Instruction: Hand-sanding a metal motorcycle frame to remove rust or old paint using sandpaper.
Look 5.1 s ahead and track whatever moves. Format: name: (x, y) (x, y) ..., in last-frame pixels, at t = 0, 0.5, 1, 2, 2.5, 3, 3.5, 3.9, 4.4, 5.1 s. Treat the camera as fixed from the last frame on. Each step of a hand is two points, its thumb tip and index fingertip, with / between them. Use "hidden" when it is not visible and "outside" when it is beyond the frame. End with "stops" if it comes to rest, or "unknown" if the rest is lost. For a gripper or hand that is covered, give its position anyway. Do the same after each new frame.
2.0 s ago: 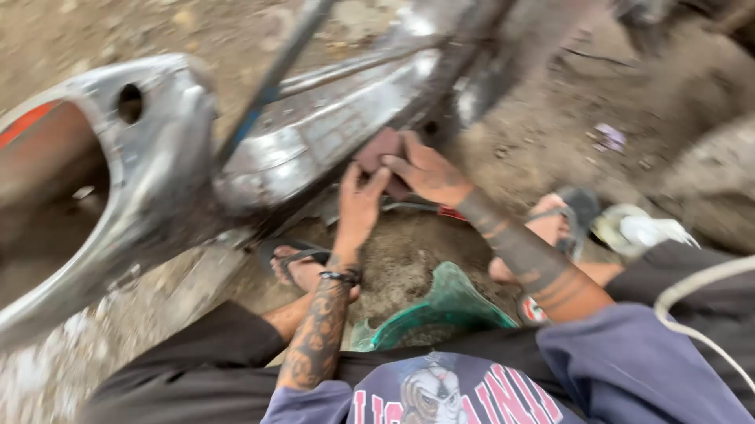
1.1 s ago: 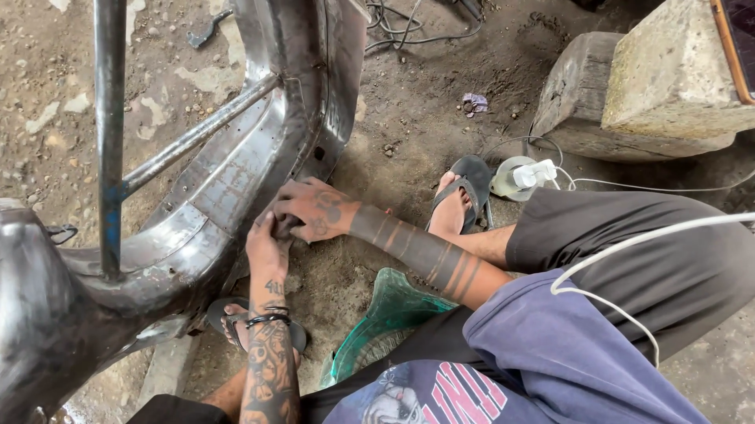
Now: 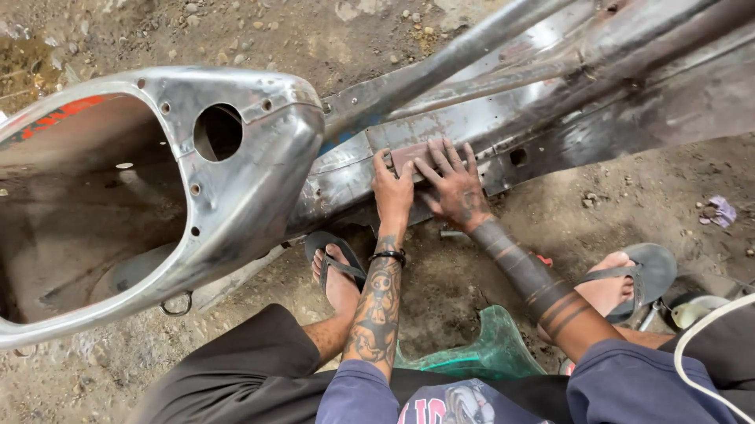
folded reddish-brown sandpaper: (415, 158) (417, 151) (413, 139) (403, 141) (412, 146) (413, 136) (415, 128) (418, 131) (428, 144) (428, 131)
left hand: (405, 161)/(383, 148) (414, 180)/(413, 156) (409, 165)/(407, 145) (397, 156)/(398, 144) (404, 166)/(404, 150) (406, 135)/(403, 131) (408, 142)/(409, 133) (414, 149)/(413, 132) (423, 173)/(421, 151) (422, 146)/(425, 124)
right hand: (421, 189)/(414, 160) (431, 176)/(416, 158) (424, 163)/(411, 145) (415, 161)/(402, 144) (423, 168)/(409, 151) (425, 135)/(409, 120) (425, 149)/(416, 130) (427, 155)/(418, 133) (442, 173)/(428, 154) (438, 143)/(427, 122)

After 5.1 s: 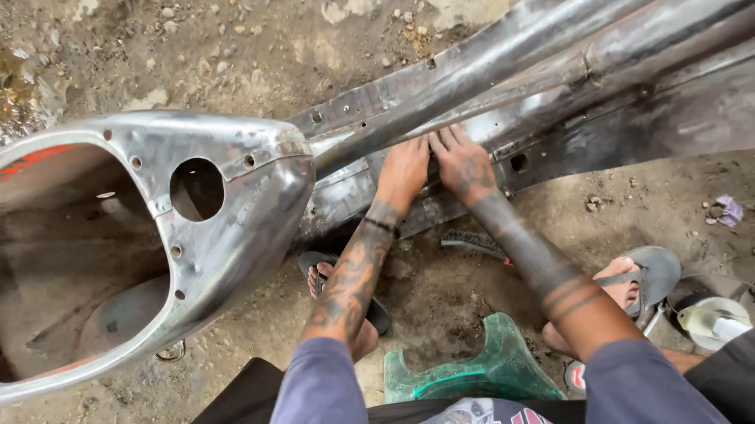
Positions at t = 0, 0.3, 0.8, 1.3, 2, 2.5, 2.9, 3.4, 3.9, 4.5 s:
folded reddish-brown sandpaper: (429, 138) (430, 136) (431, 133) (436, 144) (407, 138) (392, 151) (394, 155) hidden hidden (440, 141)
left hand: (423, 154)/(425, 130) (429, 155)/(428, 136) (430, 152)/(426, 129) (432, 176)/(429, 155) (407, 164)/(401, 147) (392, 178)/(388, 159) (397, 182)/(392, 162) (402, 154)/(400, 139) (419, 174)/(418, 153) (438, 163)/(436, 142)
right hand: (441, 152)/(428, 130) (448, 140)/(433, 122) (447, 152)/(433, 132) (454, 176)/(438, 156) (420, 166)/(408, 150) (403, 177)/(392, 161) (409, 178)/(397, 165) (411, 148)/(404, 143) (423, 143)/(411, 138) (448, 163)/(440, 145)

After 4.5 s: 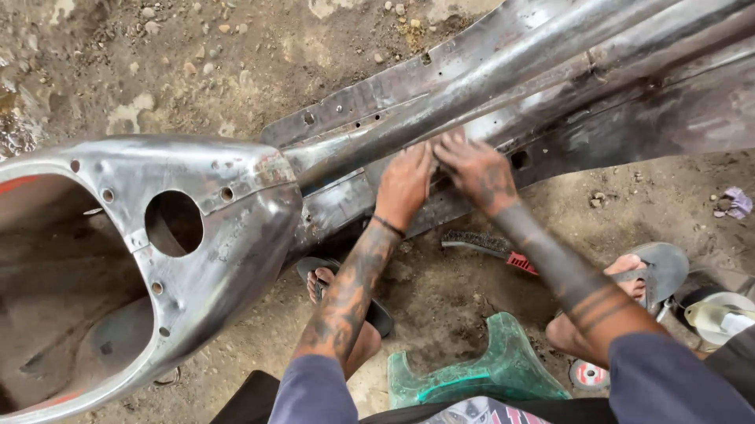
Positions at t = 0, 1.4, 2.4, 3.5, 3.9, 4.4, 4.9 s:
folded reddish-brown sandpaper: (434, 143) (410, 143) hidden (432, 136) (426, 139) (417, 144) (408, 149)
left hand: (433, 166)/(430, 144) (401, 170)/(402, 152) (403, 175)/(405, 152) (424, 163)/(426, 141) (413, 166)/(417, 145) (400, 161)/(402, 143) (398, 177)/(400, 154)
right hand: (443, 165)/(434, 147) (413, 173)/(405, 155) (412, 141)/(408, 132) (445, 165)/(430, 148) (433, 171)/(421, 151) (413, 145)/(407, 134) (420, 182)/(404, 162)

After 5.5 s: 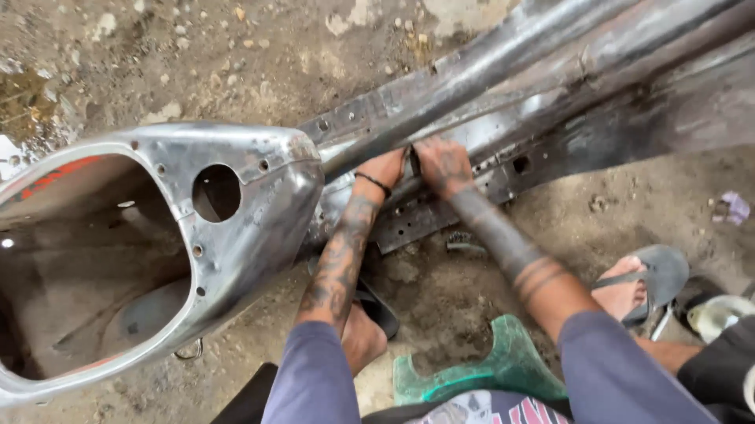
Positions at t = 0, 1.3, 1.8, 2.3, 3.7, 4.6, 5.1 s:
folded reddish-brown sandpaper: (409, 146) (435, 162) (416, 154) (423, 149) hidden (470, 199) (457, 168)
left hand: (409, 175)/(417, 155) (423, 184)/(427, 166) (411, 167)/(419, 162) (407, 167)/(417, 149) (437, 251)/(440, 244) (186, 281)/(202, 237) (193, 294)/(181, 237)
right hand: (422, 154)/(419, 147) (438, 190)/(432, 177) (429, 161)/(424, 161) (428, 166)/(418, 156) (444, 253)/(441, 233) (476, 210)/(457, 194) (472, 163)/(446, 155)

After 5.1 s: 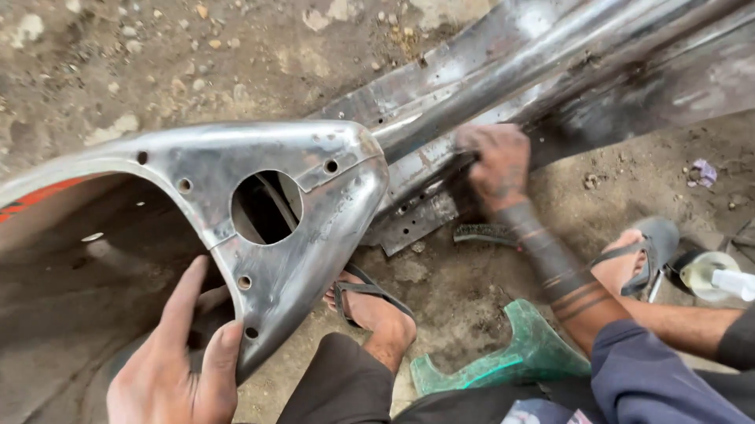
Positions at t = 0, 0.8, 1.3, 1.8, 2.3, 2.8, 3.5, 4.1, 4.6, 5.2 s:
folded reddish-brown sandpaper: (470, 148) (413, 181) (413, 185) (415, 188) (423, 173) (422, 173) (422, 172) hidden hidden (426, 175)
left hand: (234, 322)/(198, 257) (232, 326)/(199, 271) (227, 354)/(191, 285) (219, 361)/(194, 288) (229, 343)/(200, 280) (236, 344)/(199, 281) (237, 352)/(200, 283) (234, 359)/(198, 286) (245, 382)/(202, 295) (236, 380)/(205, 290)
right hand: (486, 142)/(458, 137) (427, 182)/(392, 180) (442, 180)/(417, 176) (427, 202)/(408, 191) (414, 177)/(411, 178) (434, 161)/(453, 179) (413, 176)/(412, 174) (420, 184)/(440, 184) (463, 163)/(467, 176) (437, 178)/(441, 176)

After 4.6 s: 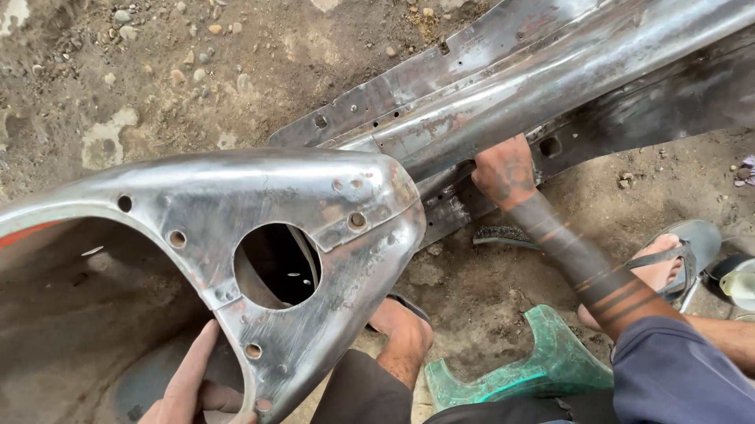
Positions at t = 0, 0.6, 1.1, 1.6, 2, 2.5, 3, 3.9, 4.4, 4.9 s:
folded reddish-brown sandpaper: hidden (446, 174) (450, 166) (448, 173) (451, 161) (449, 171) (447, 172) (454, 167) (547, 216) (567, 213)
left hand: (257, 409)/(209, 314) (247, 409)/(212, 309) (250, 406)/(206, 313) (255, 410)/(211, 319) (255, 398)/(220, 321) (250, 404)/(220, 325) (245, 401)/(218, 321) (252, 395)/(219, 326) (248, 373)/(226, 320) (241, 385)/(171, 389)
right hand: (487, 160)/(491, 175) (458, 177)/(463, 175) (459, 173)/(456, 165) (465, 177)/(462, 169) (458, 166)/(465, 172) (459, 173)/(463, 169) (459, 174)/(457, 165) (466, 174)/(453, 158) (551, 232)/(525, 212) (565, 228)/(555, 207)

